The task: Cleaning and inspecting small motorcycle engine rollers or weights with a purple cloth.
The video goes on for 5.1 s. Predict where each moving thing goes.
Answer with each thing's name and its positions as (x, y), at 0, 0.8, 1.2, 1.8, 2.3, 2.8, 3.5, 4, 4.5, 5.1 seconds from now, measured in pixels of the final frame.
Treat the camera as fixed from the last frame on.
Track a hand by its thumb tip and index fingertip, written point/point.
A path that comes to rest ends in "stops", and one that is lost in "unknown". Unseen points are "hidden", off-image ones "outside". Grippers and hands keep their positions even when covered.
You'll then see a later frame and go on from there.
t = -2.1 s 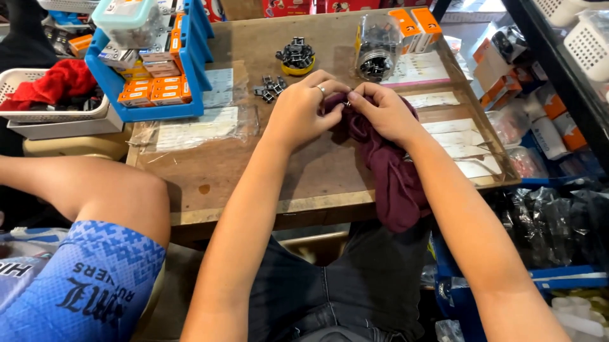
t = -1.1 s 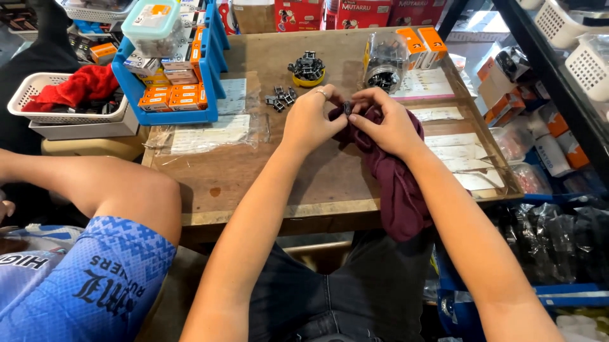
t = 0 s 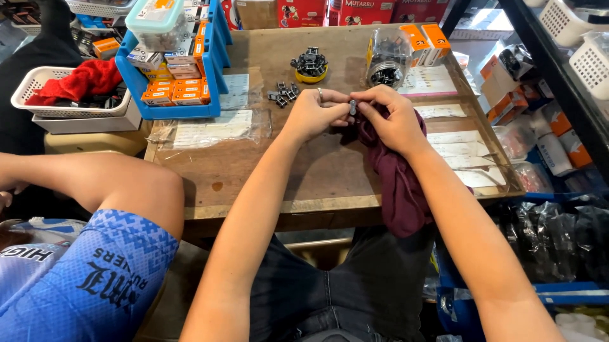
purple cloth: (395, 171) (394, 171) (395, 171) (396, 173) (397, 152) (396, 163) stops
left hand: (346, 111)/(350, 100) (349, 114)/(354, 100) (352, 116)/(357, 102) (353, 115)/(357, 101) (351, 106)/(349, 98) (357, 111)/(350, 108) (312, 68)/(310, 63) (358, 106)/(351, 104) stops
right hand: (358, 105)/(352, 96) (360, 118)/(352, 108) (363, 116)/(354, 113) (366, 113)/(358, 107) (393, 105)/(406, 60) (366, 121)/(365, 105) (377, 99)/(378, 110) (377, 100)/(374, 95) (375, 112)/(374, 95) (368, 115)/(365, 103)

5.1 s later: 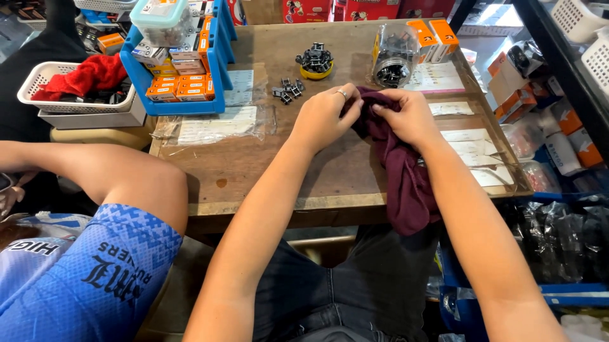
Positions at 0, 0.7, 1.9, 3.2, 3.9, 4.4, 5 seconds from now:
purple cloth: (402, 161) (400, 161) (398, 158) (403, 164) (403, 160) (423, 177) (414, 173)
left hand: (360, 103)/(353, 101) (355, 118)/(350, 109) (282, 78)/(280, 76) (355, 112)/(361, 93) (330, 98)/(335, 94) (322, 110)/(327, 102) (338, 117)/(331, 106)
right hand: (372, 112)/(370, 99) (364, 117)/(364, 111) (394, 102)/(391, 86) (369, 115)/(363, 110) (375, 122)/(379, 109) (380, 161)/(409, 136) (359, 134)/(365, 112)

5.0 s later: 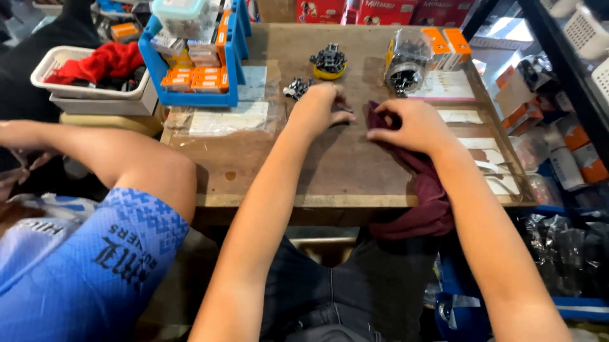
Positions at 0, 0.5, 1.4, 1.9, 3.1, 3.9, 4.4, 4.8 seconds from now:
purple cloth: (424, 179) (413, 170) (404, 169) stops
small metal chain link: hidden (354, 98) (364, 86) (363, 85) hidden hidden hidden hidden
left hand: (350, 120)/(344, 108) (352, 108)/(353, 96) (364, 98)/(360, 86) (360, 95)/(358, 84) (348, 96)/(358, 88) (363, 99)/(355, 106) (359, 111)/(354, 106) (361, 117)/(353, 106)
right hand: (371, 138)/(378, 115) (373, 89)/(378, 82) (374, 95)/(374, 81) (373, 93)/(373, 85) (363, 106)/(363, 94) (372, 98)/(371, 88) (372, 106)/(369, 92) (365, 108)/(371, 95)

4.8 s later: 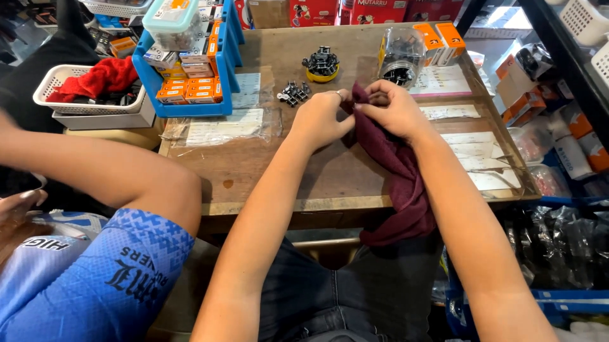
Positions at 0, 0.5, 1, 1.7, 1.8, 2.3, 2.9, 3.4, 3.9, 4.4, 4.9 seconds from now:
left hand: (354, 117)/(346, 107) (357, 122)/(351, 114) (361, 119)/(352, 116) (352, 98)/(345, 98) (352, 97)/(348, 96) (355, 110)/(355, 97) (348, 106)/(354, 96) (346, 113)/(355, 100) (342, 100)/(345, 95) (344, 110)/(349, 92) (348, 116)/(350, 90)
right hand: (359, 109)/(363, 95) (355, 103)/(360, 102) (362, 89)/(374, 117) (364, 107)/(364, 92) (367, 107)/(366, 93) (366, 105)/(371, 95) (363, 108)/(363, 94) (365, 107)/(365, 94) (365, 110)/(358, 97) (361, 106)/(356, 96) (364, 119)/(356, 101)

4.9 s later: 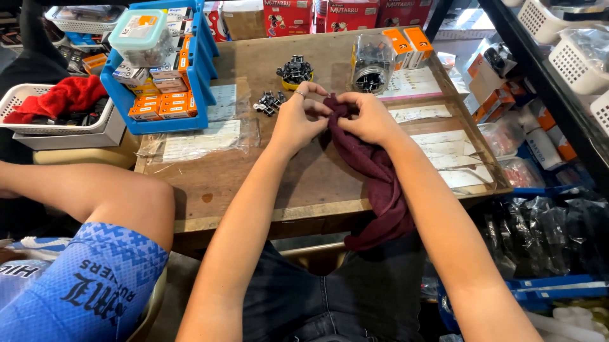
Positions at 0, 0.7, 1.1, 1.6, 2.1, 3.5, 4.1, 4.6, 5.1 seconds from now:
small metal chain link: hidden hidden hidden hidden hidden hidden (331, 93) (335, 107) hidden
left hand: (324, 122)/(324, 97) (328, 127)/(327, 107) (325, 130)/(324, 119) (336, 116)/(333, 91) (333, 118)/(334, 97) (333, 113)/(333, 94) (322, 107)/(325, 89) (333, 116)/(333, 97) (331, 116)/(334, 102)
right hand: (341, 123)/(332, 106) (339, 112)/(339, 106) (333, 120)/(339, 104) (348, 100)/(345, 103) (347, 107)/(347, 102) (349, 105)/(341, 96) (346, 107)/(343, 101) (345, 116)/(345, 92) (346, 113)/(346, 94)

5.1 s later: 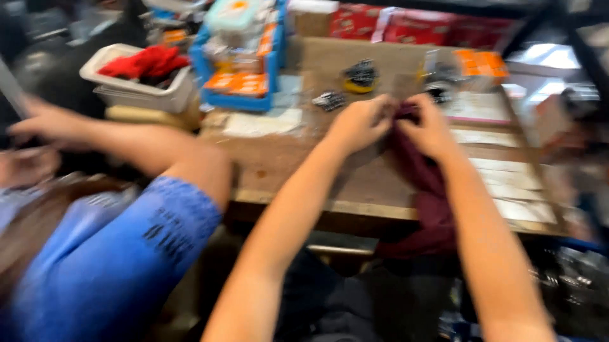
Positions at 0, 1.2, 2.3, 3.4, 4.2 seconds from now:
left hand: (386, 123)/(392, 110) (392, 119)/(396, 108) (386, 111)/(387, 92) (387, 121)/(404, 105) (379, 122)/(396, 103)
right hand: (400, 123)/(404, 104) (407, 128)/(411, 103) (413, 116)/(406, 101) (411, 127)/(403, 113) (405, 124)/(397, 112)

